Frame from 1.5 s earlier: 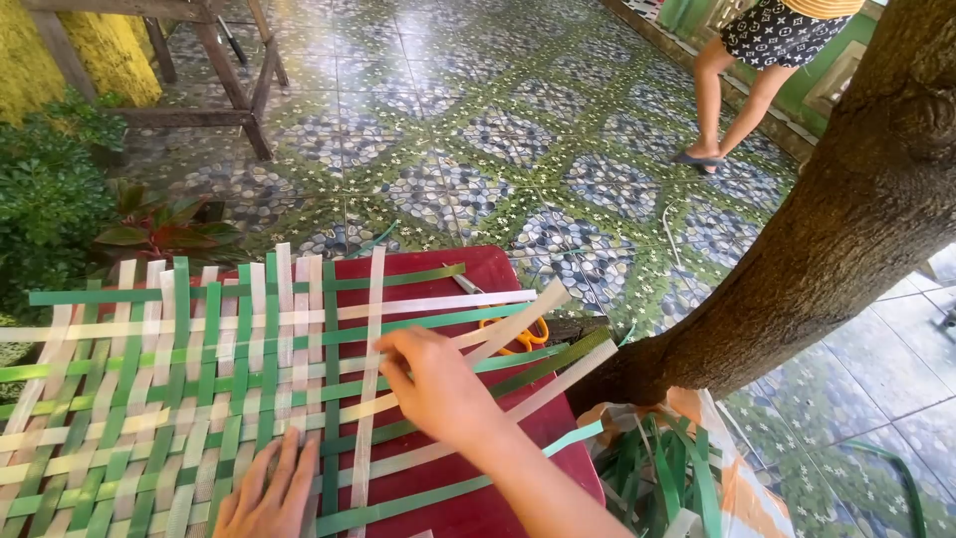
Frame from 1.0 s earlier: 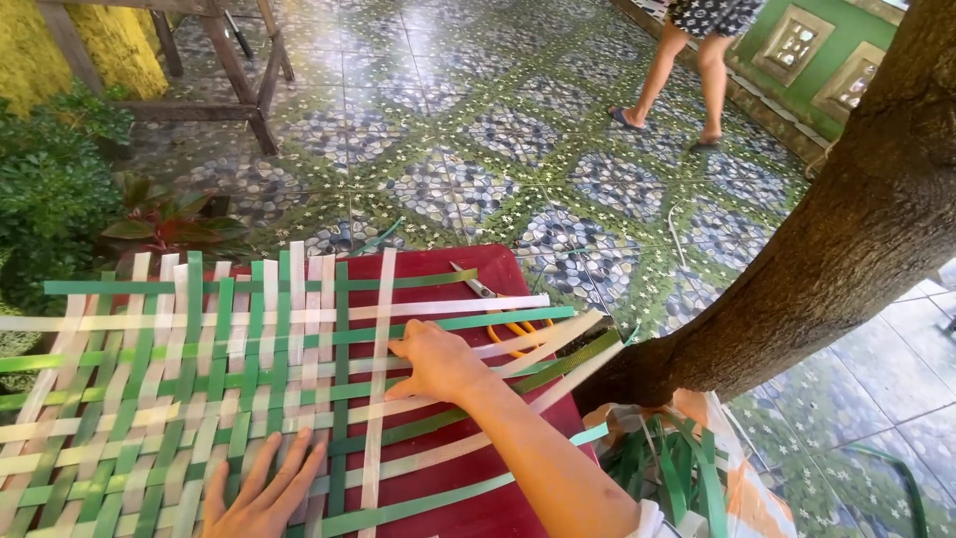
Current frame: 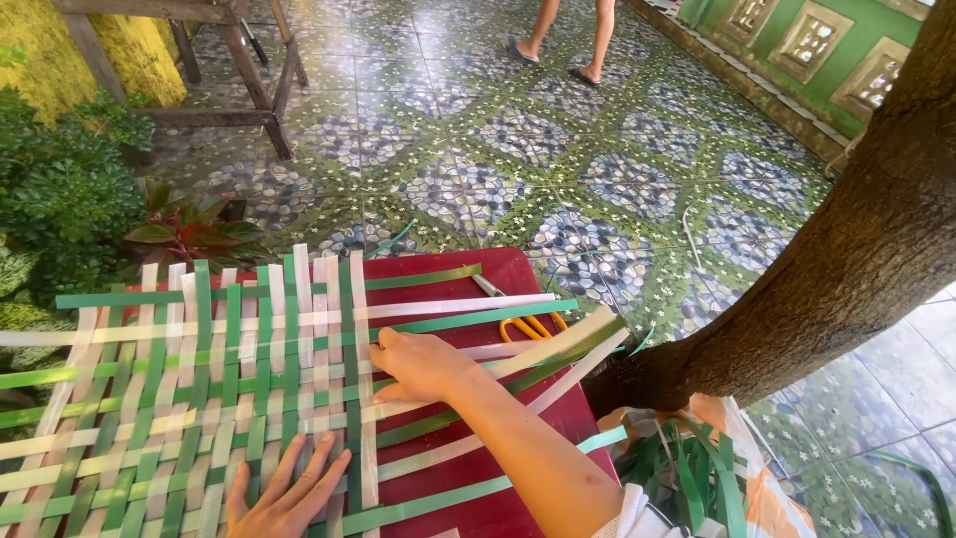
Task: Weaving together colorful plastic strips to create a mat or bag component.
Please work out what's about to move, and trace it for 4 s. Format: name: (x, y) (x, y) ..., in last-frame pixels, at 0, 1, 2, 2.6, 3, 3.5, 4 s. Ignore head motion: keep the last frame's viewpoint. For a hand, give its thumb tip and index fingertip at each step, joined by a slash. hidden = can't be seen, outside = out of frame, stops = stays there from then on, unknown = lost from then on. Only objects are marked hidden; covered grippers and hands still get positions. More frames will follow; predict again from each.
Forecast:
left hand: outside/(353, 446) (386, 431)/(316, 384) (371, 430)/(323, 387) (333, 439)/(324, 393) (338, 441)/(340, 424) (326, 437)/(335, 421) (329, 441)/(336, 427)
right hand: (376, 400)/(378, 362) (377, 409)/(376, 356) (368, 376)/(364, 370) (351, 458)/(350, 403) (349, 478)/(348, 423) outside/(366, 519) outside/(365, 533)

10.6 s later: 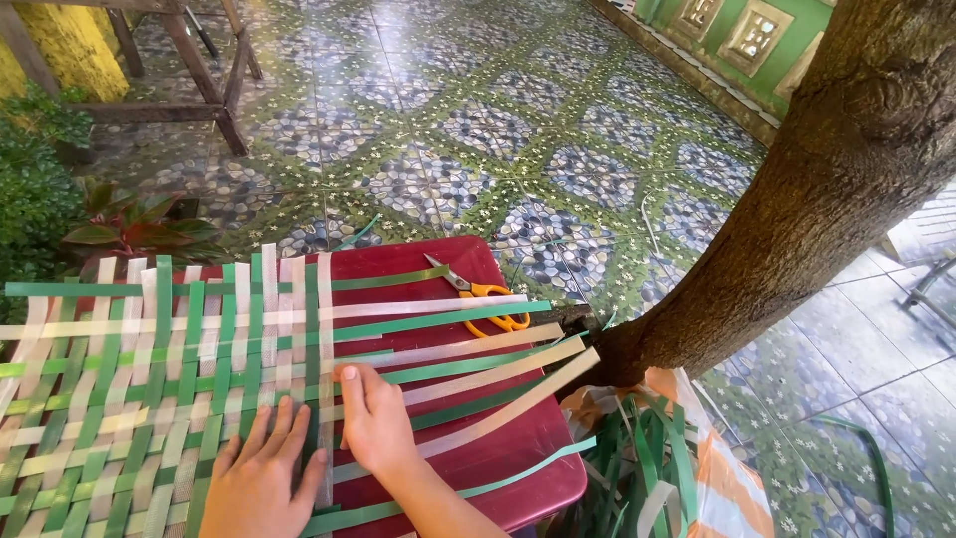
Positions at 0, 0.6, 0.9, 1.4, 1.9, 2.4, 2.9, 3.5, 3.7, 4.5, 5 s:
left hand: (323, 454)/(304, 408) (298, 448)/(307, 407) (269, 459)/(305, 407) (271, 455)/(305, 406) (320, 470)/(307, 407) (328, 471)/(305, 403) (273, 457)/(308, 413) (266, 461)/(308, 412) (263, 461)/(308, 412) (333, 472)/(309, 411) (349, 470)/(307, 422)
right hand: (350, 367)/(331, 379) (344, 373)/(324, 390) (350, 365)/(331, 384) (356, 535)/(330, 499) (366, 512)/(368, 494) outside/(329, 480) (342, 531)/(328, 489) (337, 531)/(327, 491) (340, 529)/(332, 495) (386, 513)/(395, 501) (434, 456)/(435, 440)

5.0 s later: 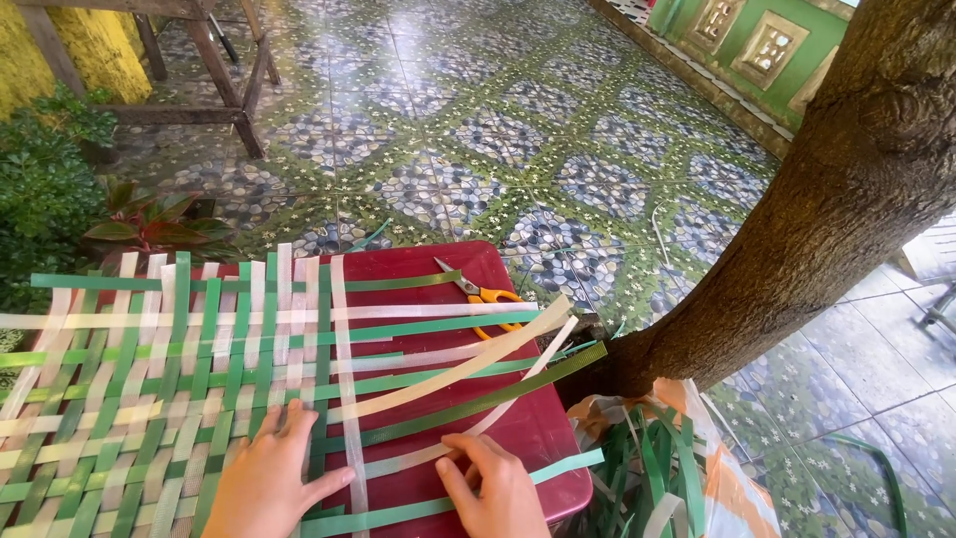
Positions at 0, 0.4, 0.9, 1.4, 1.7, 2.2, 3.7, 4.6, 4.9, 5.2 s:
translucent white plastic strip: (347, 389) (353, 390) (356, 391) (365, 393) (365, 393) (365, 393) (365, 393) (421, 396) stops
cream plastic strip: (475, 430) (487, 432) (487, 432) (486, 432) (487, 430) (497, 430) (501, 442) (491, 438) (466, 432) (450, 434)
left hand: (353, 471)/(314, 421) (366, 468)/(313, 424) (357, 483)/(314, 415) (359, 490)/(345, 462) (357, 486)/(353, 458) (382, 481)/(384, 450) (433, 471)/(406, 468) (404, 467)/(380, 476) (378, 451)/(381, 447) (352, 449)/(371, 442)
right hand: (438, 459)/(440, 444) (370, 496)/(398, 514) (382, 490)/(398, 501) (487, 422)/(493, 424) (476, 423)/(453, 432) (473, 430)/(449, 434) (454, 475)/(494, 428) (454, 492)/(468, 491) stops

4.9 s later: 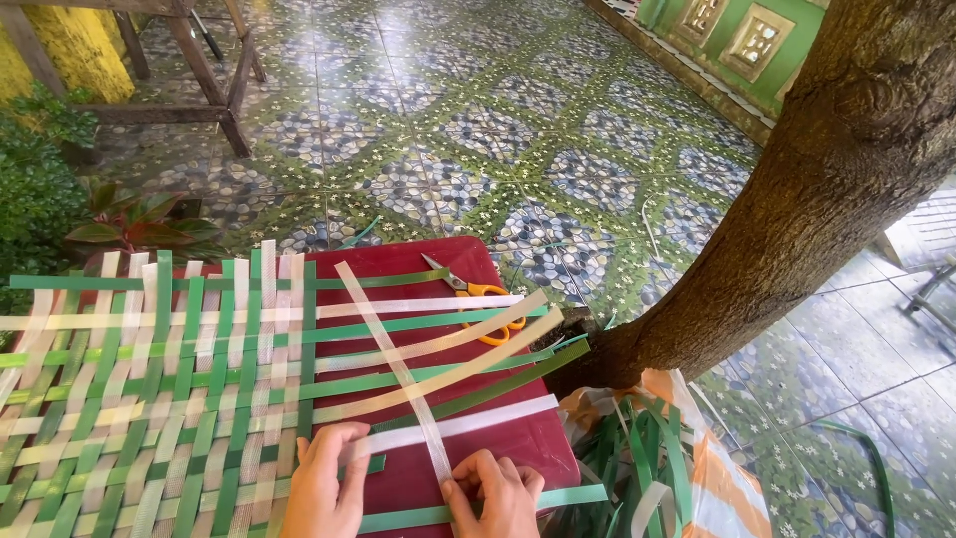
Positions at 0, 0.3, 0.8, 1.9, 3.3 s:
translucent white plastic strip: (411, 389) (411, 389) (413, 391) (406, 392) (376, 380)
cream plastic strip: (453, 426) (436, 428) (403, 436) (469, 428) (478, 426)
left hand: (364, 447)/(367, 443) (336, 446)/(356, 439) (318, 442)/(343, 476) (395, 478)/(373, 459) (365, 482)/(356, 456)
right hand: (444, 485)/(459, 485) (445, 486)/(458, 485) (445, 482)/(453, 475) (444, 485)/(450, 480) (384, 493)/(398, 497)

